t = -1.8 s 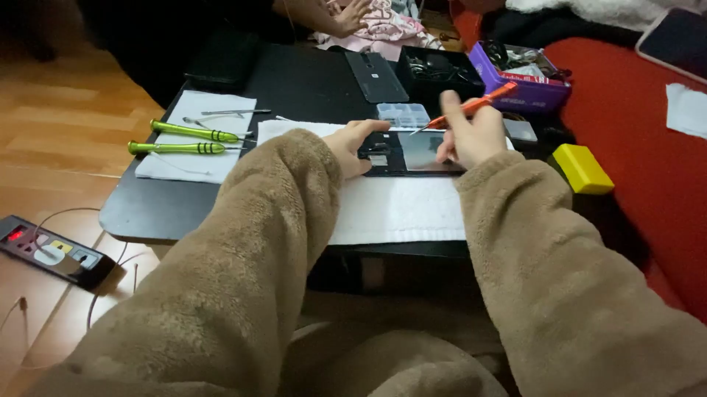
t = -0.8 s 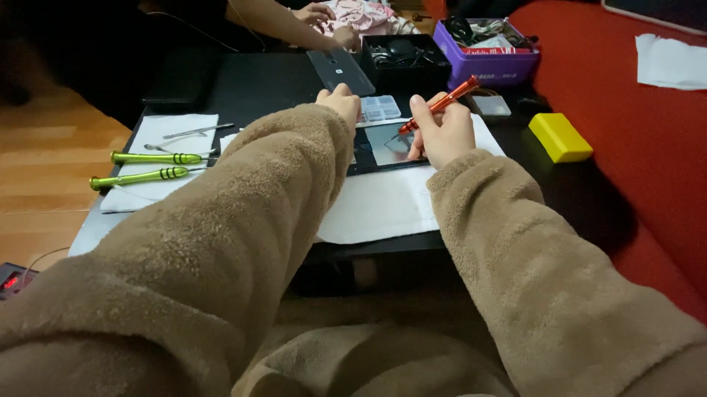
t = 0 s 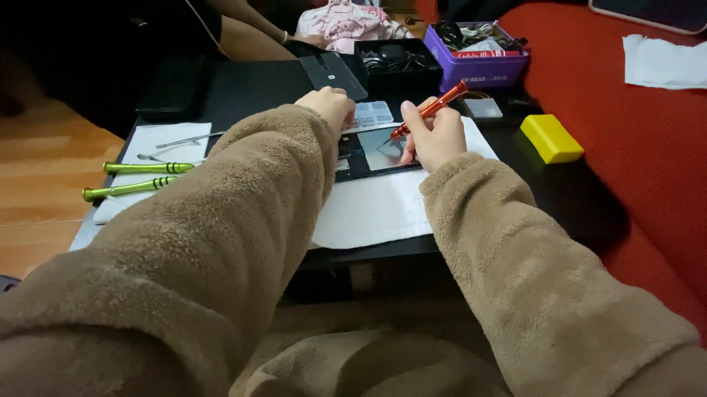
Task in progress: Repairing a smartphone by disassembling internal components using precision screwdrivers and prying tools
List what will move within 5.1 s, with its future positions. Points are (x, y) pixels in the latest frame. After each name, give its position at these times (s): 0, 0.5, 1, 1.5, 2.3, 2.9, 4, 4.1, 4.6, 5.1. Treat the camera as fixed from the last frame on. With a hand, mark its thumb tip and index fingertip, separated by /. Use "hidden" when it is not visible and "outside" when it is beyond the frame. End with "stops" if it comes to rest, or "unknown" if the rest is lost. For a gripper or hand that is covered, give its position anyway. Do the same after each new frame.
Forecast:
left hand: (346, 126)/(348, 127) (347, 126)/(347, 125) (345, 128)/(348, 127) (344, 125)/(347, 128) (349, 125)/(355, 127) (350, 122)/(347, 114) (354, 119)/(351, 114) (353, 123)/(351, 118) (353, 120)/(354, 120) (352, 121)/(357, 114)

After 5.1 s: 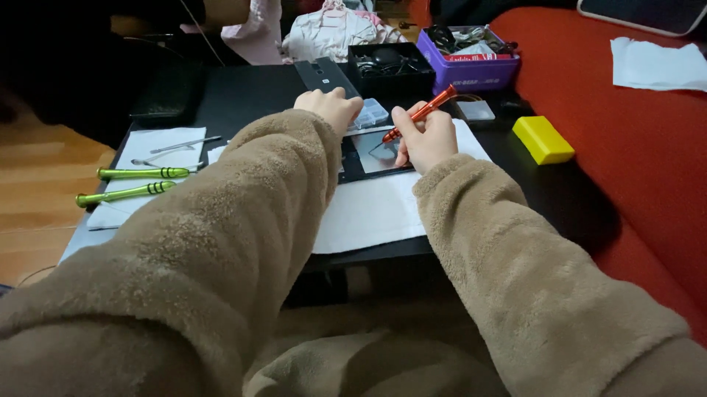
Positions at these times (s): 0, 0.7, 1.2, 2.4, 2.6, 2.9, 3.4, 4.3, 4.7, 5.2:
red precision screwdriver: (420, 114) (420, 113) (420, 111) (406, 110) (398, 114) (396, 115) (397, 116) (394, 108) (378, 100) (365, 107)
left hand: (346, 125)/(350, 118) (338, 115)/(343, 105) (319, 137)/(320, 132) (337, 150)/(339, 131) (335, 151)/(343, 129) (336, 152)/(348, 131) (337, 151)/(347, 134) (340, 154)/(351, 135) (338, 161)/(361, 142) (329, 166)/(361, 145)
right hand: (396, 109)/(397, 126) (395, 108)/(398, 128) (397, 97)/(397, 126) (371, 106)/(370, 118) (364, 114)/(369, 122) (363, 117)/(369, 120) (362, 119)/(369, 121) (357, 117)/(370, 120) (350, 120)/(364, 123) (345, 131)/(357, 130)

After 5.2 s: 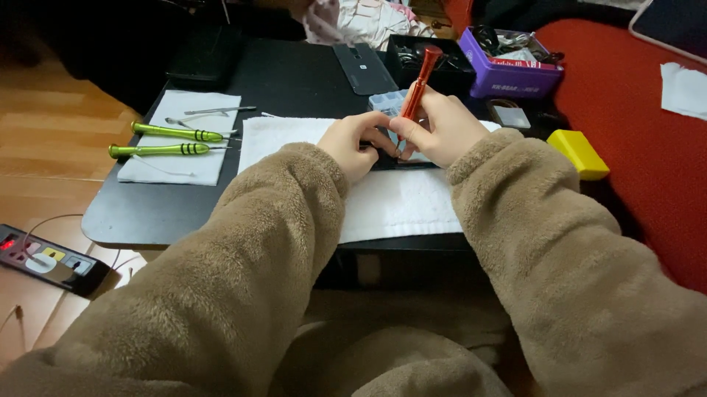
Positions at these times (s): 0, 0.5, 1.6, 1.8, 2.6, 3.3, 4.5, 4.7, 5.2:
red precision screwdriver: (415, 95) (414, 95) (409, 90) (419, 94) (412, 92) (393, 98) (514, 115) (503, 114) (502, 116)
clear plastic compartment box: (392, 103) (392, 103) (392, 103) (392, 103) (392, 103) (392, 103) (392, 103) (392, 103) (410, 100)
left hand: (367, 151)/(403, 134) (369, 153)/(403, 134) (405, 140)/(397, 134) (404, 138)/(407, 134) (402, 138)/(401, 136) (399, 150)/(390, 134) (408, 155)/(403, 144) (396, 131)/(395, 126) (397, 125)/(393, 117)
right hand: (391, 117)/(402, 118) (393, 118)/(403, 120) (394, 118)/(398, 111) (395, 115)/(401, 120) (397, 117)/(395, 120) (376, 115)/(397, 129) (487, 98)/(476, 128) (476, 103)/(468, 134) (473, 107)/(466, 136)

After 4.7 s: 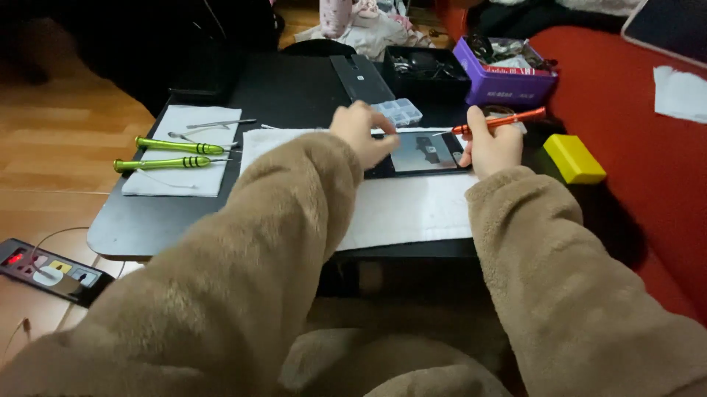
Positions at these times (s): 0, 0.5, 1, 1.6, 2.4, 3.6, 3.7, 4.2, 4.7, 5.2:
left hand: (393, 141)/(392, 135) (394, 134)/(390, 127) (379, 125)/(383, 121) (378, 129)/(382, 121) (379, 117)/(381, 117) (377, 128)/(378, 126) (379, 128)/(379, 125) (383, 121)/(385, 120) (385, 112)/(384, 111) (381, 119)/(379, 119)

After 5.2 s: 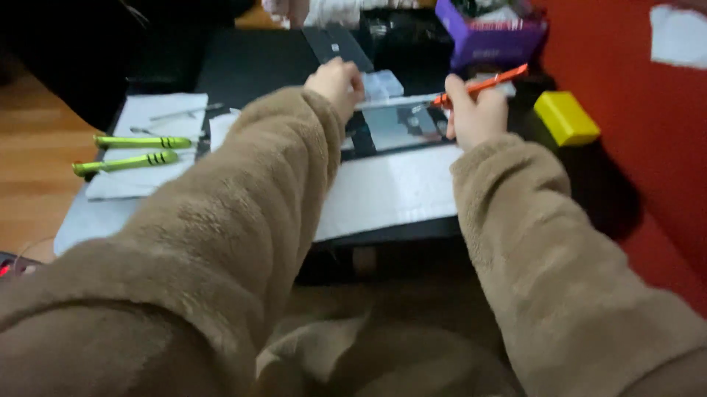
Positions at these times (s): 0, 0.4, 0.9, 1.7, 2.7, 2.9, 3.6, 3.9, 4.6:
left hand: (360, 92)/(358, 93) (361, 103)/(356, 99) (363, 101)/(357, 98) (356, 99)/(355, 97) (355, 102)/(358, 102) (356, 98)/(356, 99) (405, 106)/(410, 103) (406, 113)/(409, 99) (406, 116)/(407, 92)

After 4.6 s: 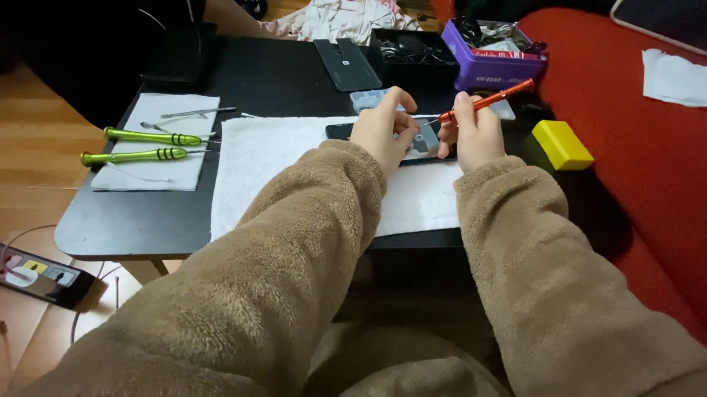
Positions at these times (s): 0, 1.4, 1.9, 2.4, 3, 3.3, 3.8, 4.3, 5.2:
red precision screwdriver: (483, 103) (489, 101) (484, 102) (482, 104) (488, 105) (478, 102) (470, 94) (486, 111) (479, 103)
left hand: (411, 132)/(414, 110) (424, 150)/(448, 121) (424, 155)/(446, 126) (427, 153)/(444, 131) (461, 146)/(448, 144) (447, 149)/(444, 146) stops
right hand: (461, 93)/(450, 121) (465, 111)/(466, 117) (457, 117)/(460, 122) (457, 120)/(458, 124) (449, 111)/(472, 141) (440, 111)/(466, 143) (463, 110)/(458, 111) (449, 117)/(471, 129) (454, 113)/(470, 123)

